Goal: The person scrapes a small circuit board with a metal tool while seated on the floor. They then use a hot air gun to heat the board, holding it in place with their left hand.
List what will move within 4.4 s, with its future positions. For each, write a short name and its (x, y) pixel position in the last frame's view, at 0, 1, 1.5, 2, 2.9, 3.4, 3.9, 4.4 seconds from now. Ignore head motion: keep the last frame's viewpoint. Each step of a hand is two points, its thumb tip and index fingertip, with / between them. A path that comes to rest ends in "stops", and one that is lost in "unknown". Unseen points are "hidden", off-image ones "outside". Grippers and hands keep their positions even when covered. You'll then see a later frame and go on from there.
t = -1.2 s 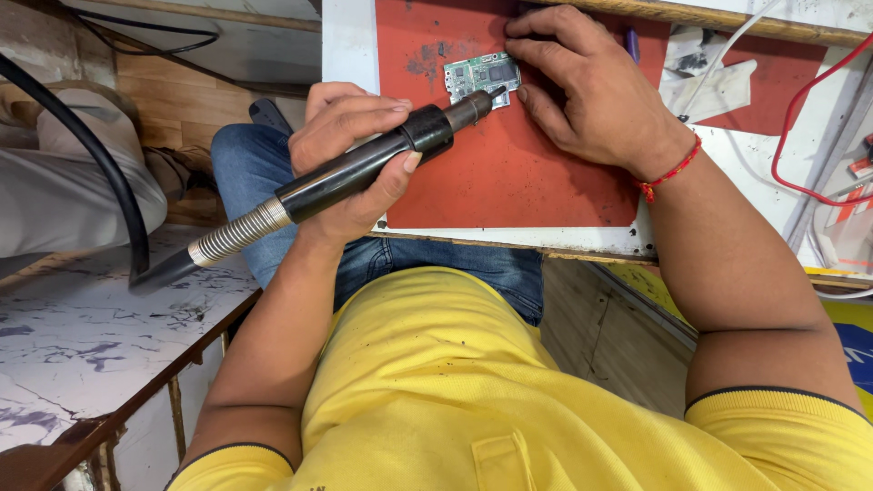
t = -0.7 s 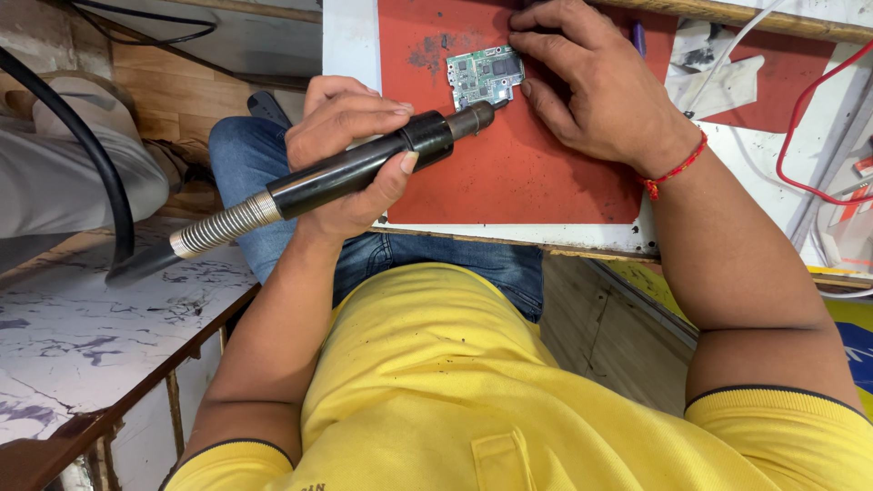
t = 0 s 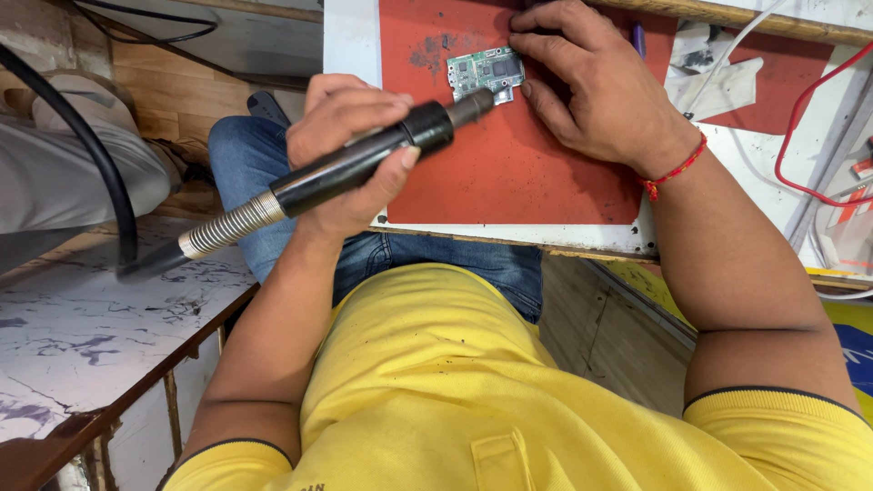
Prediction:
black hot air gun: (341, 169) (332, 163) (341, 168) (347, 174) (326, 170) (328, 173) (330, 173) (328, 189)
left hand: (416, 157)/(406, 117) (410, 147)/(394, 107) (416, 154)/(403, 111) (417, 158)/(404, 119) (394, 145)/(378, 108) (396, 146)/(380, 109) (397, 165)/(387, 128) (401, 167)/(385, 128)
right hand: (528, 83)/(518, 41) (528, 86)/(518, 44) (526, 86)/(518, 50) (525, 85)/(517, 46) (518, 106)/(501, 43) stops

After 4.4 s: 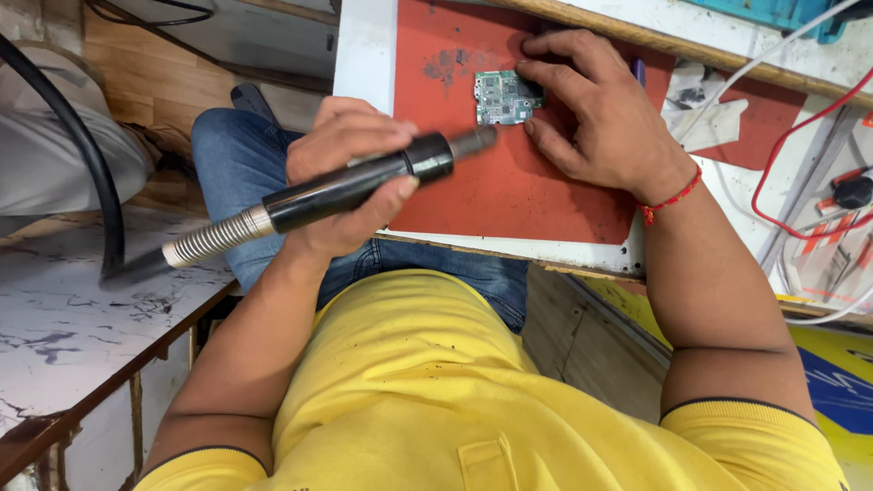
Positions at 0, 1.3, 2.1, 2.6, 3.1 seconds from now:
black hot air gun: (341, 191) (337, 199) (347, 177) (326, 68) hidden
small green circuit board: (507, 97) (498, 126) (490, 119) stops
left hand: (415, 175)/(402, 135) (407, 180)/(397, 141) (424, 169)/(401, 122) (249, 105)/(256, 68) unknown
right hand: (534, 124)/(518, 62) (541, 142)/(526, 88) (500, 151)/(498, 74) (530, 146)/(591, 66) (516, 156)/(565, 75)

